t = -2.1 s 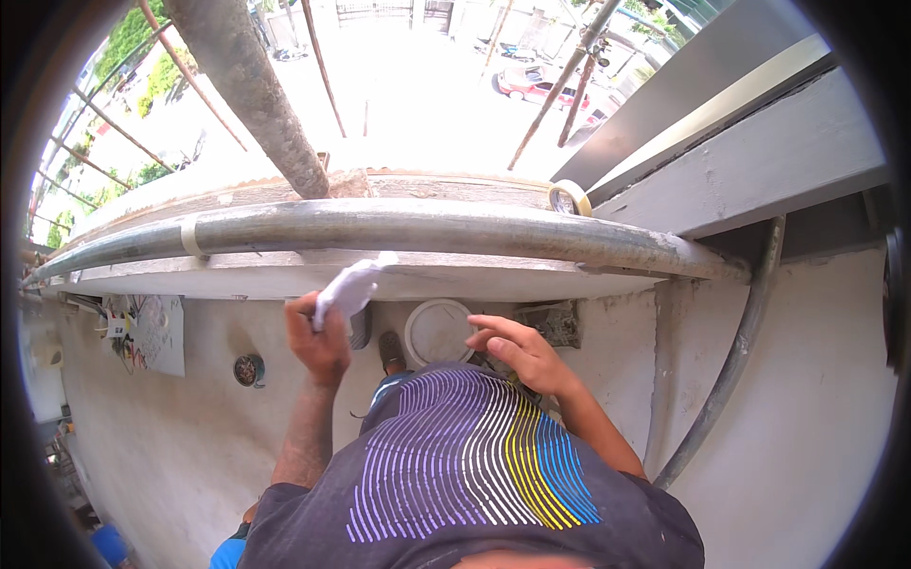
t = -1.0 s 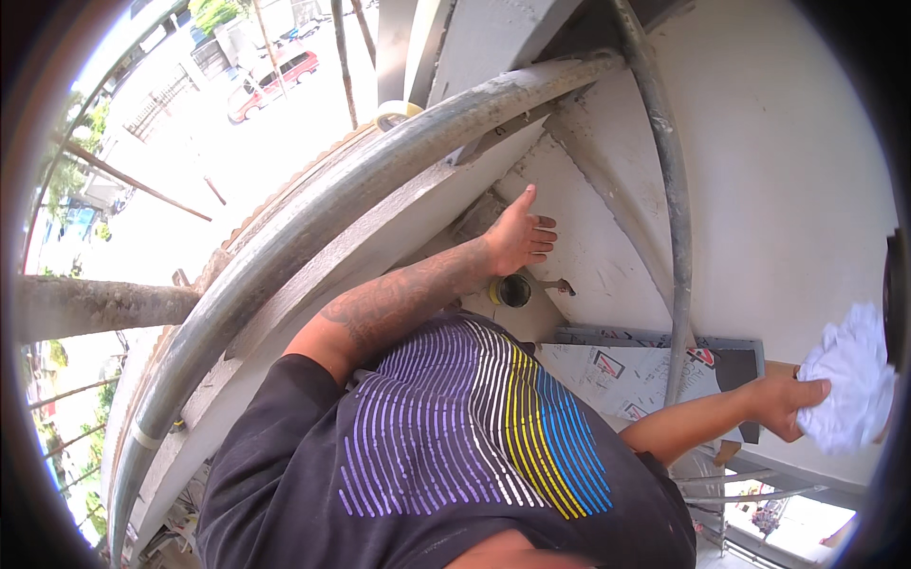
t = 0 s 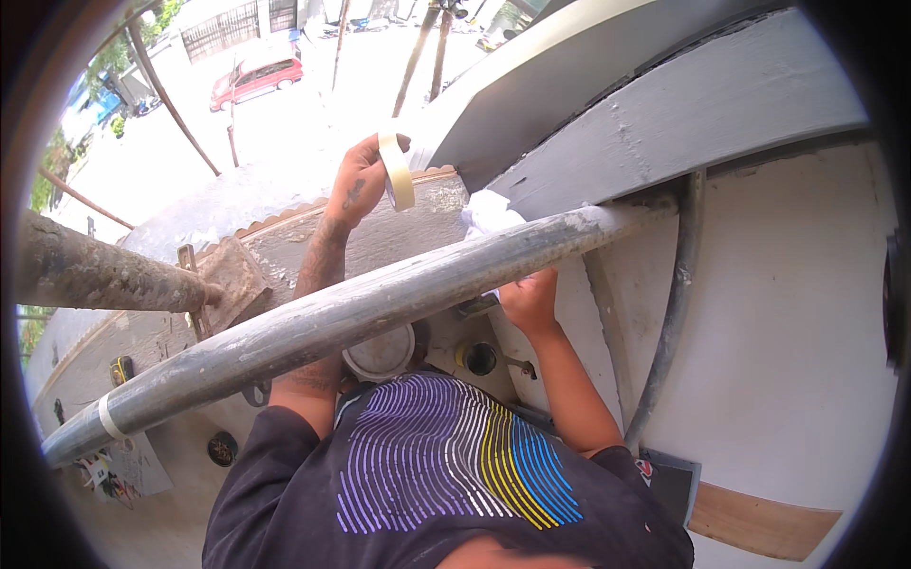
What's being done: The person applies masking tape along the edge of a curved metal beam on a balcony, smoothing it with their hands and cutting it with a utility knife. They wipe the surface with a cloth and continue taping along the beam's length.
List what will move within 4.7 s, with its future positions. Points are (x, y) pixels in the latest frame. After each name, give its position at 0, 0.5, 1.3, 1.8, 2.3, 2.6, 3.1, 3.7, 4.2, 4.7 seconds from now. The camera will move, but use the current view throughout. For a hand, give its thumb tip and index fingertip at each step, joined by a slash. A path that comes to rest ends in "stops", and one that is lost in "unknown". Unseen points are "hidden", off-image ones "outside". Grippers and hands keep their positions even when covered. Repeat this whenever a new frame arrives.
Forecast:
white cloth: (491, 216) (755, 78) (471, 142) (572, 91) (408, 374) (283, 436) (213, 363) (181, 387) (168, 328) (168, 328)
roll of masking tape: (396, 171) (389, 155) (386, 164) (363, 176) (407, 160) (392, 173) (412, 160) (417, 207) (416, 207) (437, 207)
left hand: (401, 154)/(411, 143) (375, 133)/(389, 123) (375, 138)/(390, 126) (373, 148)/(386, 136) (400, 153)/(409, 144) (394, 170)/(409, 163) (412, 184)/(431, 174) (394, 204)/(423, 190) (428, 237)/(438, 207) (425, 222)/(437, 206)
right hand: (502, 266)/(500, 251) (749, 134)/(725, 87) (484, 188)/(480, 181) (577, 180)/(567, 162) (425, 346)/(406, 343) (277, 389)/(257, 376) (201, 351)/(200, 328) (204, 394)/(188, 381) (447, 400)/(437, 382) (438, 250)/(443, 232)

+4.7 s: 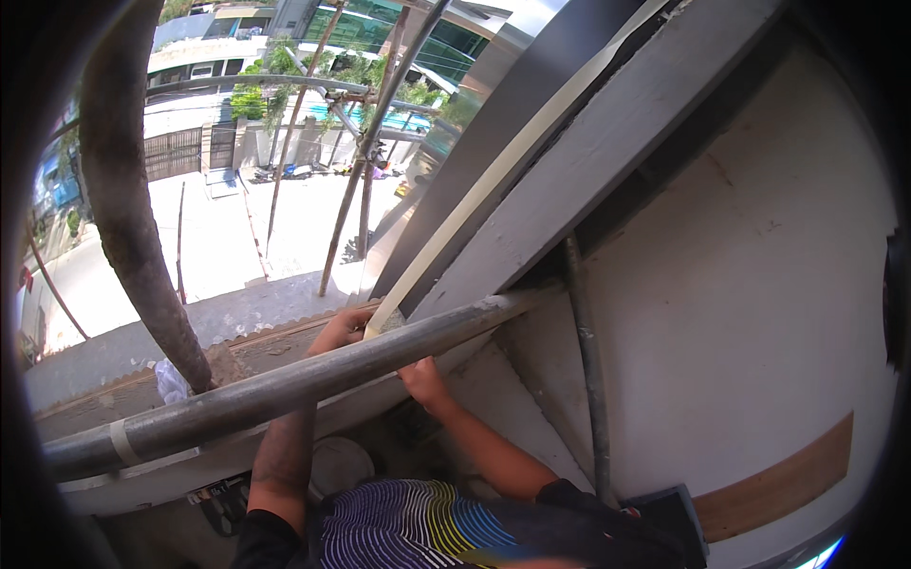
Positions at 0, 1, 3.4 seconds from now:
roll of masking tape: (382, 327) (359, 349) (398, 319)
left hand: (375, 336)/(382, 325) (362, 335)/(355, 336) (413, 290)/(407, 305)
right hand: (387, 358)/(389, 345) (691, 47)/(674, 26) unknown

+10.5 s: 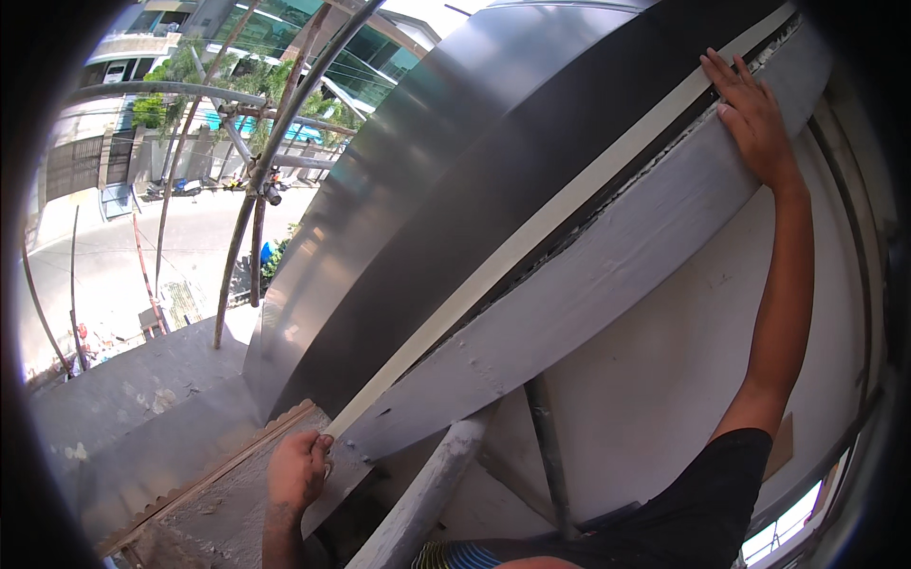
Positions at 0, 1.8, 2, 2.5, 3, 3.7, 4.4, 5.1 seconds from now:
roll of masking tape: (322, 458) (328, 449) (329, 444) (333, 440) (337, 440) (327, 432) (334, 437) (336, 439)
left hand: (328, 439)/(323, 455) (341, 404)/(331, 421) (343, 399)/(334, 418) (348, 395)/(339, 413) (352, 399)/(342, 416) (346, 393)/(337, 400) (351, 395)/(340, 407) (353, 395)/(345, 408)

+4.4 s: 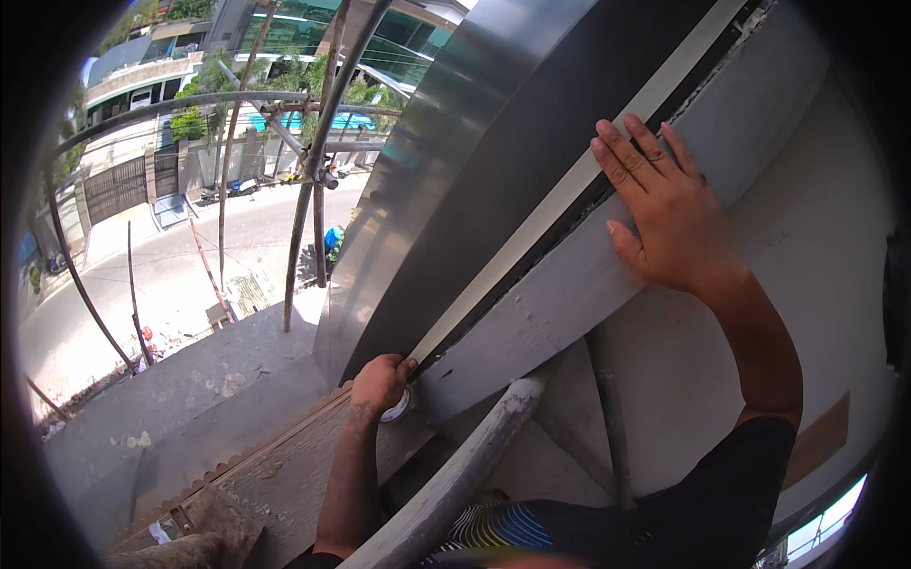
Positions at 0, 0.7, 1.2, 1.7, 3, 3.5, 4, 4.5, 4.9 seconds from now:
roll of masking tape: (394, 404) (397, 406) (399, 406) (390, 393) (399, 381) (375, 385) (364, 399) (371, 384) (371, 386)
left hand: (411, 361)/(401, 374) (413, 361)/(406, 375) (409, 365)/(392, 367) (390, 401)/(381, 385) (388, 394)/(384, 372) (378, 405)/(368, 382) (367, 412)/(358, 392) (354, 413)/(367, 408) (367, 409)/(367, 407)
right hand: (622, 219)/(601, 142) (541, 313)/(498, 257) (500, 347)/(451, 311) (491, 343)/(441, 315) (467, 367)/(427, 337) (453, 370)/(419, 342) (452, 370)/(416, 344) (451, 371)/(414, 348) (450, 373)/(412, 350)

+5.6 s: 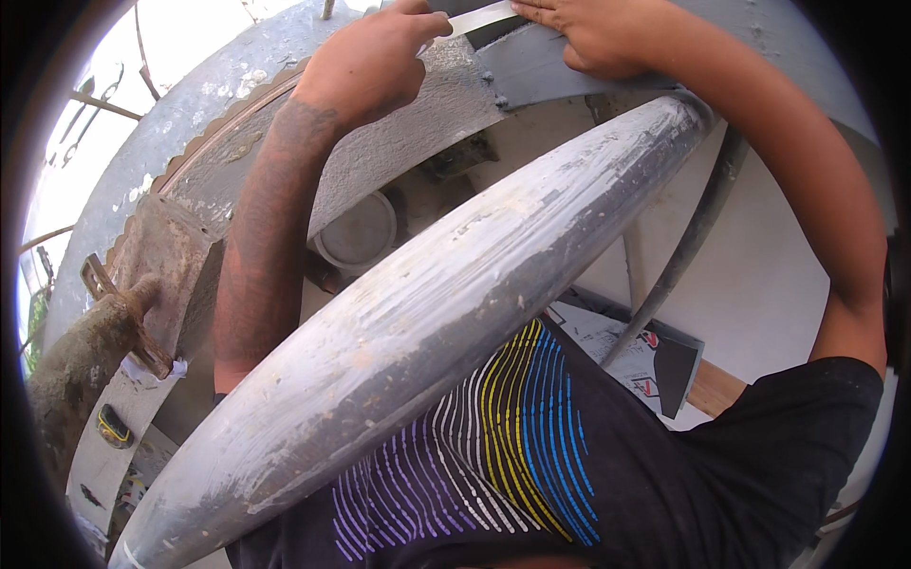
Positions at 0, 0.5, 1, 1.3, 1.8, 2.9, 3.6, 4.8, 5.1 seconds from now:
roll of masking tape: (431, 34) (415, 42) hidden hidden hidden (397, 63) (397, 63) (397, 63) hidden
left hand: (400, 53)/(426, 42) (372, 62)/(396, 53) (403, 61)/(405, 63) (424, 55)/(418, 57) (448, 69)/(450, 65) (459, 72)/(460, 69) (471, 83)/(469, 70) (462, 71)/(458, 66) (428, 56)/(439, 36)

